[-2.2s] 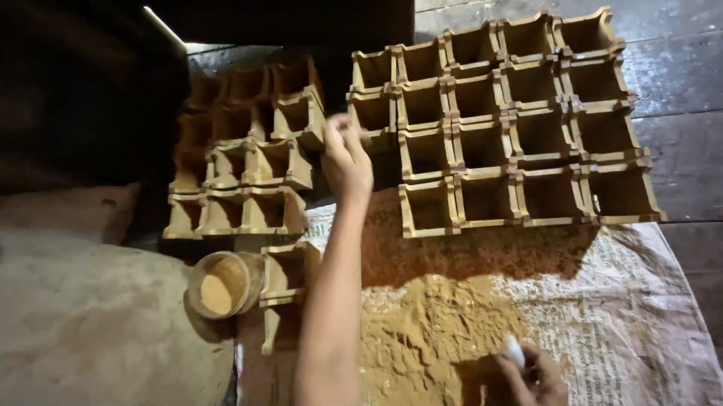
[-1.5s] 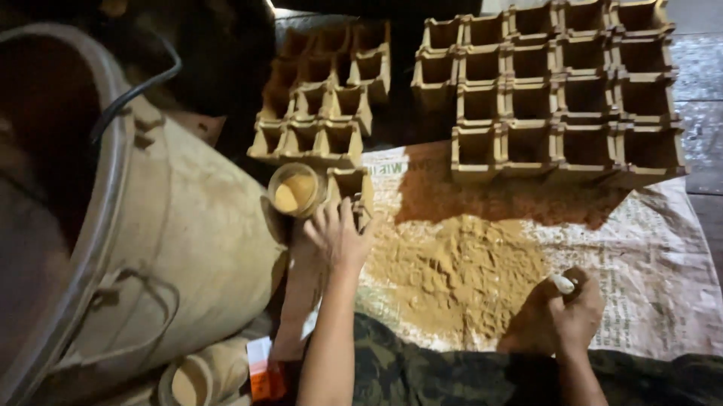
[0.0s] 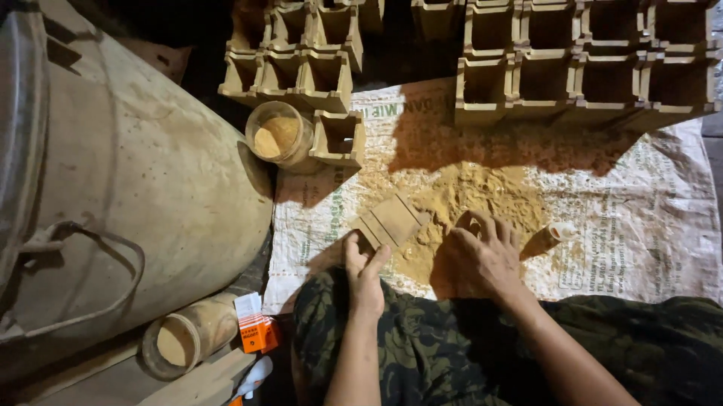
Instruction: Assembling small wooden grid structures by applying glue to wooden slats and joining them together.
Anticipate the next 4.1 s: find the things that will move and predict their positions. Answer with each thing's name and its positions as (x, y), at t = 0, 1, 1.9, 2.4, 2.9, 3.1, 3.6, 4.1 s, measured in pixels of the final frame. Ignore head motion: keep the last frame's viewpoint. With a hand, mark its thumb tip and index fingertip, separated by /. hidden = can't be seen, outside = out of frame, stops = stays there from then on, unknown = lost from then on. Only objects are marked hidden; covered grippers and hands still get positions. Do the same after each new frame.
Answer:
small slotted wooden box: (391, 222) (444, 258) (438, 251) stops
left hand: (390, 249)/(367, 230) (419, 268)/(419, 262) (429, 266)/(422, 269) (438, 269)/(424, 275) stops
right hand: (462, 250)/(453, 231) (484, 232)/(480, 235) (470, 243)/(473, 234) (466, 244)/(474, 233) (473, 242)/(477, 235) (466, 249)/(477, 235) (465, 244)/(477, 234) (474, 248)/(477, 234)

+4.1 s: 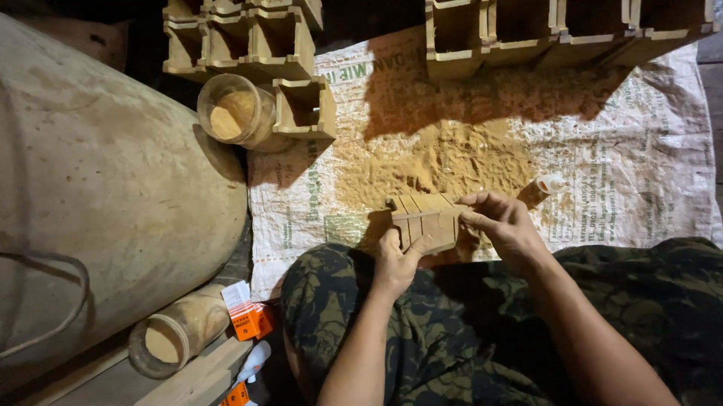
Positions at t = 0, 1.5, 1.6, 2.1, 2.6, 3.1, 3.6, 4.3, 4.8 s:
left hand: (427, 239)/(407, 252) (424, 232)/(405, 228) (430, 232)/(409, 231) (423, 241)/(413, 235) (429, 247)/(417, 239) (428, 247)/(414, 238) (436, 249)/(417, 243) (434, 243)/(414, 242) (414, 247)/(406, 248)
right hand: (458, 216)/(461, 201) (455, 222)/(464, 218) (470, 210)/(476, 219) (429, 210)/(435, 206) (426, 241)/(435, 216) (425, 248)/(427, 222) (474, 194)/(470, 190) (475, 183)/(480, 185) (423, 217)/(426, 211)

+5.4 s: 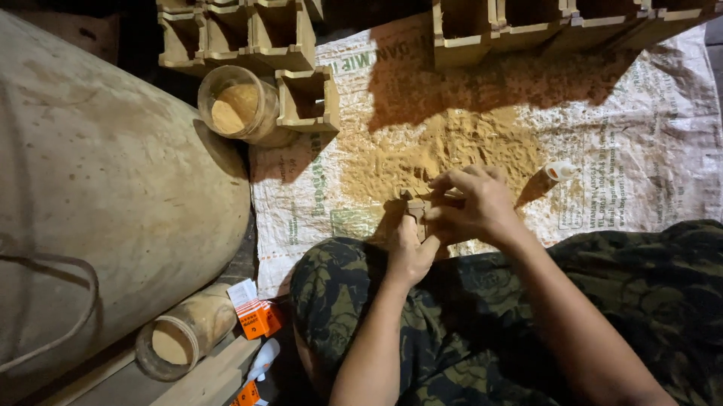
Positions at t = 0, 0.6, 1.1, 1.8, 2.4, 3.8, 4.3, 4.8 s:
small slotted wooden box: (421, 215) (443, 214) (427, 213) (444, 212) (443, 214) (427, 221) (413, 200) (431, 208)
left hand: (425, 241)/(426, 229) (447, 231)/(426, 223) (437, 236)/(422, 234) (450, 237)/(427, 226) (448, 235)/(423, 233) (429, 251)/(426, 208) (417, 217)/(395, 222) (434, 228)/(413, 227)
right hand: (437, 214)/(437, 194) (480, 178)/(485, 174) (447, 194)/(451, 195) (478, 176)/(480, 163) (465, 183)/(466, 177) (418, 196)/(420, 186) (486, 193)/(482, 183) (479, 191)/(481, 192)

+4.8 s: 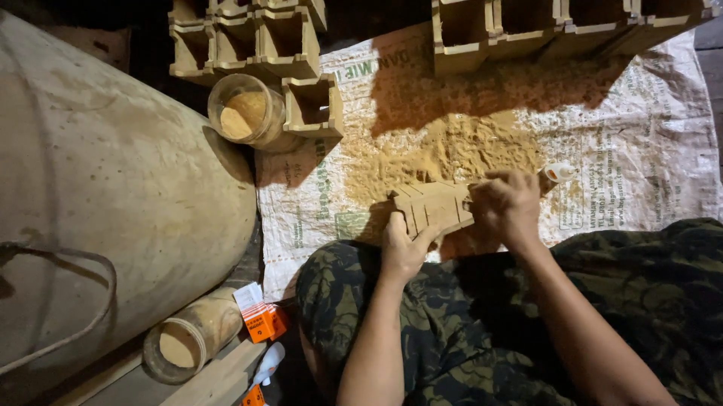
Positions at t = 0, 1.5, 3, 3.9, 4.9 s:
small slotted wooden box: (433, 209) (420, 225) (426, 207) (420, 211) (433, 209)
left hand: (437, 228)/(415, 228) (420, 241)/(419, 223) (436, 224)/(413, 226) (416, 238)/(408, 233) (434, 230)/(414, 228)
right hand: (479, 193)/(481, 193) (401, 200)/(415, 178) (439, 219)/(443, 186) (435, 186)/(428, 169) (481, 192)/(486, 197)

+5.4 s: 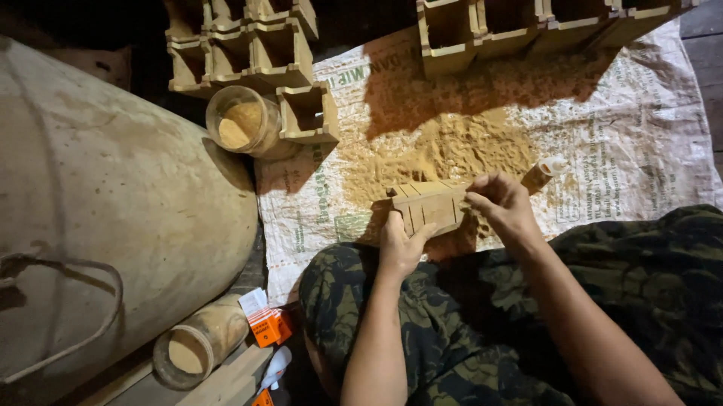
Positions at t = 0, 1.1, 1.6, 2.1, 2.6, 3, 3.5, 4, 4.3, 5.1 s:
right hand: (464, 197)/(473, 183) (475, 200)/(479, 202) (455, 196)/(469, 188) (462, 199)/(470, 180) (462, 188)/(465, 174) (457, 193)/(463, 169) (478, 202)/(478, 190) (472, 185)/(474, 188) (433, 190)/(439, 189) (513, 185)/(528, 188)

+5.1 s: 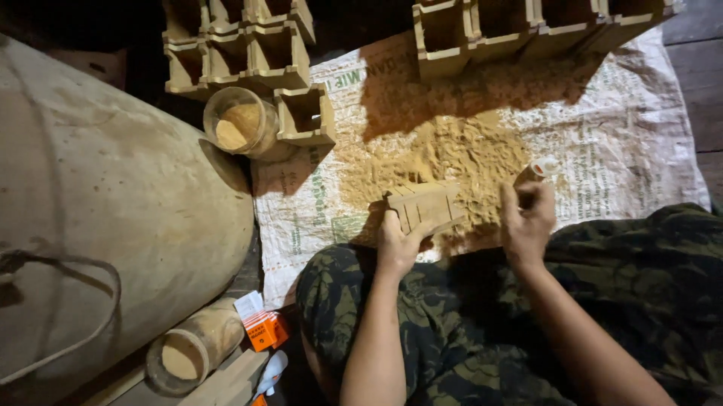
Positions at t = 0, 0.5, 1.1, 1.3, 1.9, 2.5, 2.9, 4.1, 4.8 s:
small slotted wooden box: (425, 206) (431, 215) (436, 218) (438, 219) (436, 217) (437, 217) (435, 217) (425, 215) (433, 218)
small white glue bottle: (533, 175) (546, 190) (468, 250) (469, 249) (467, 249) (465, 250) (466, 250) (435, 222) (457, 241)
left hand: (428, 225)/(408, 226) (444, 227)/(420, 227) (442, 243)/(423, 230) (445, 236)/(426, 228) (438, 237)/(420, 229) (448, 241)/(422, 228) (442, 235)/(421, 228) (368, 218)/(399, 240) (369, 218)/(400, 240)
right hand: (508, 186)/(522, 189) (536, 189)/(536, 191) (460, 255)/(470, 243) (465, 255)/(475, 250) (458, 259)/(474, 255) (460, 256)/(469, 245) (460, 257)/(473, 251) (439, 226)/(440, 216) (458, 254)/(468, 238)

